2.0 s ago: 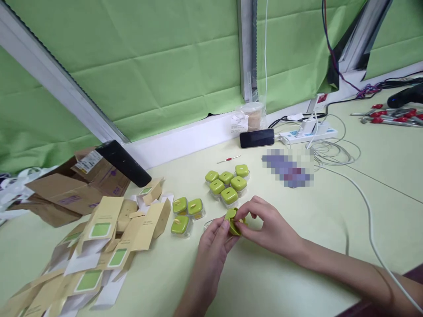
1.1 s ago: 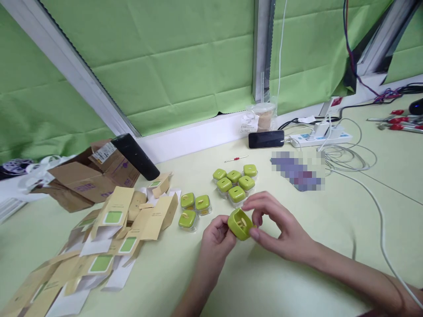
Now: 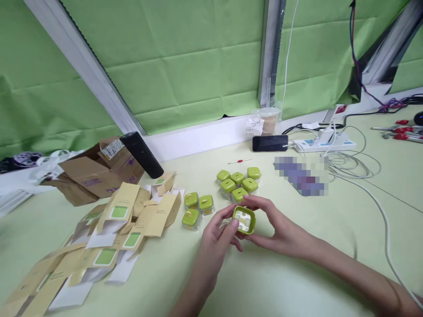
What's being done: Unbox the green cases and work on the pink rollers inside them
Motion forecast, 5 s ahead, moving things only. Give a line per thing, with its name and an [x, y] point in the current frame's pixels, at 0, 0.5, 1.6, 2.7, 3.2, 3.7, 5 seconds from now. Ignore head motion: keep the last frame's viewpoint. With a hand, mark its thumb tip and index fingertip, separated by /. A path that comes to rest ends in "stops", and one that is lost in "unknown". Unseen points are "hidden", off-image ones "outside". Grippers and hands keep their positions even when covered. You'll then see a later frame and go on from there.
green case lid: [244, 220] [229, 212] [233, 225] [235, 234] [236, 229] [239, 232] [239, 232]
pink roller: hidden [253, 205] [242, 230] [246, 231] [246, 230] [251, 236] [239, 243]
left hand: [236, 218]/[234, 205] [219, 209]/[222, 198] [248, 234]/[238, 212] [251, 242]/[248, 220] [249, 236]/[247, 215] [250, 249]/[248, 222] [250, 248]/[247, 229]
right hand: [252, 233]/[244, 198] [252, 217]/[245, 202] [250, 237]/[240, 222] [260, 230]/[251, 224] [250, 236]/[237, 222] [253, 243]/[240, 232] [260, 248]/[240, 223]

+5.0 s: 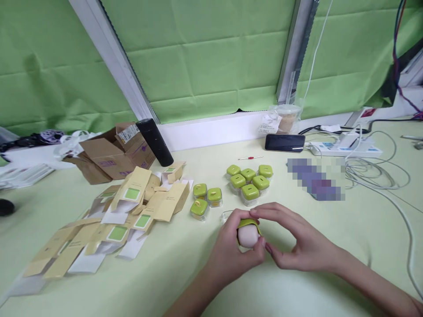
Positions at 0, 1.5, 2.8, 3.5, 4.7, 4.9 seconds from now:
pink roller: [248, 236] [252, 236] [259, 239] [249, 244] [252, 237] [251, 236]
left hand: [259, 243]/[258, 223] [263, 246]/[257, 221] [260, 226]/[260, 214] [259, 249]/[259, 231] [264, 244]/[259, 225] [264, 243]/[260, 224]
right hand: [269, 244]/[252, 217] [263, 244]/[249, 221] [262, 240]/[258, 213] [267, 247]/[255, 232] [268, 238]/[261, 233] [268, 238]/[261, 232]

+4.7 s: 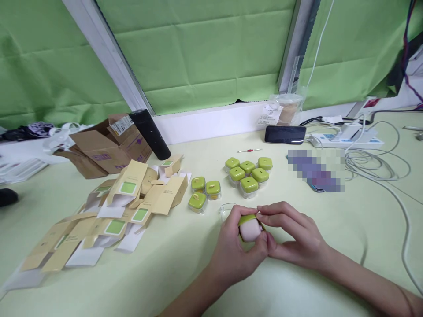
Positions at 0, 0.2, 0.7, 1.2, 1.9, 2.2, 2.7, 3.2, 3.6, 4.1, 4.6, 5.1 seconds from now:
green case lid: [248, 221] [247, 221] [246, 219] [251, 221] [258, 245] [261, 248] [261, 239] [261, 229] [256, 230] [257, 232] [253, 221] [250, 220]
pink roller: [251, 230] [250, 228] [250, 227] [256, 227] [272, 260] [275, 264] [286, 276] [278, 232] [264, 222] [267, 227] [254, 220] [252, 224]
left hand: [263, 236]/[259, 217] [263, 235]/[259, 217] [270, 235]/[258, 216] [273, 248]/[262, 211] [261, 271]/[263, 246] [262, 275]/[267, 248] [272, 291]/[282, 258] [267, 239]/[278, 230] [246, 213]/[263, 224] [253, 217]/[262, 228] [242, 203]/[262, 219] [269, 233]/[260, 209]
right hand: [267, 230]/[260, 225] [267, 230]/[261, 225] [265, 234]/[260, 222] [263, 235]/[256, 213] [267, 259]/[256, 254] [274, 266]/[264, 263] [281, 287]/[273, 279] [271, 244]/[270, 221] [268, 234]/[270, 217] [268, 235]/[272, 222] [271, 233]/[267, 219] [268, 230]/[253, 210]

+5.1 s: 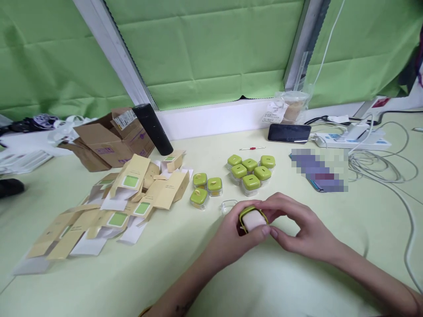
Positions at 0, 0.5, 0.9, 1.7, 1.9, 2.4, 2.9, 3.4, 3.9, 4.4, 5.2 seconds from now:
green case lid: [251, 217] [250, 217] [252, 225] [250, 222] [251, 222] [248, 220] [257, 225] [260, 220] [270, 187] [260, 202] [249, 218]
pink roller: [253, 221] [253, 229] [256, 238] [254, 234] [256, 234] [262, 226] [265, 216] [273, 223] [277, 199] hidden hidden
clear plastic case base: [229, 208] [229, 208] [229, 208] [229, 208] [229, 208] [229, 208] [229, 208] [231, 209] [232, 211] [245, 219] [247, 226]
yellow loop strap: hidden hidden hidden hidden hidden hidden hidden hidden hidden [270, 197] [250, 218]
left hand: [270, 230]/[261, 206] [267, 244]/[257, 209] [271, 250]/[256, 217] [271, 246]/[254, 216] [271, 249]/[255, 216] [264, 230]/[257, 213] [275, 239]/[257, 220] [272, 239]/[263, 197] [229, 226]/[236, 196] [249, 233]/[247, 205] [251, 237]/[250, 209]
right hand: [269, 228]/[255, 207] [270, 231]/[259, 213] [271, 241]/[265, 228] [272, 237]/[260, 222] [272, 238]/[261, 220] [263, 240]/[254, 212] [268, 222]/[255, 207] [267, 200]/[248, 203] [280, 181]/[268, 183] [265, 210]/[263, 197] [249, 232]/[248, 220]

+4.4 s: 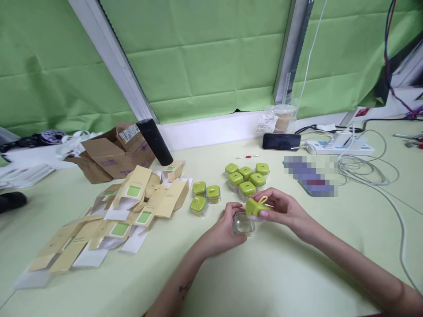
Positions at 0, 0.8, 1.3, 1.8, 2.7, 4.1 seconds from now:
green case lid: [255, 207] [248, 223] [219, 235] [173, 220] [180, 218] [180, 218]
clear plastic case base: [243, 224] [245, 231] [219, 246] [203, 238] [180, 226] [180, 226]
green case lid: [247, 188] [247, 188] [247, 188] [249, 210] [255, 209] [257, 205]
pink roller: hidden hidden hidden hidden [234, 203] [285, 197]
clear plastic case base: [247, 195] [247, 195] [247, 195] [248, 220] [236, 206] [238, 221]
yellow loop strap: [263, 201] [248, 223] [218, 234] [203, 227] [178, 217] [178, 217]
yellow loop strap: hidden hidden hidden hidden [242, 205] [266, 200]
left hand: [247, 238]/[245, 210] [250, 242]/[248, 215] [218, 249]/[225, 228] [211, 241]/[201, 214] [237, 218]/[238, 197] [241, 214]/[243, 211]
right hand: [260, 213]/[258, 202] [247, 236]/[246, 225] [252, 212]/[244, 201] [249, 222]/[246, 208] [259, 199]/[249, 193] [265, 199]/[268, 200]

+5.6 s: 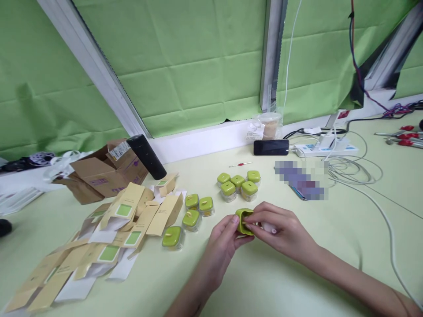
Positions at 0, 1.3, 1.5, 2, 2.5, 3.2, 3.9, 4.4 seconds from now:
green case lid: [245, 221] [248, 223] [248, 222] [248, 223] [253, 229] [254, 244] [258, 262] [259, 231]
pink roller: [269, 227] hidden hidden hidden hidden [275, 238] [279, 256] [277, 234]
yellow loop strap: hidden [247, 223] [248, 223] [250, 223] [251, 231] [255, 246] [242, 253] [244, 222]
left hand: [237, 216]/[248, 219] [241, 219]/[250, 223] [240, 218]/[248, 222] [239, 218]/[249, 220] [245, 224]/[247, 230] [261, 249]/[265, 248] [251, 259]/[242, 252] [244, 227]/[250, 234]
right hand: [251, 224]/[243, 223] [253, 225]/[249, 223] [253, 225]/[250, 223] [257, 221]/[253, 220] [258, 225]/[256, 226] [262, 247]/[249, 226] [258, 286]/[249, 238] [255, 242]/[254, 214]

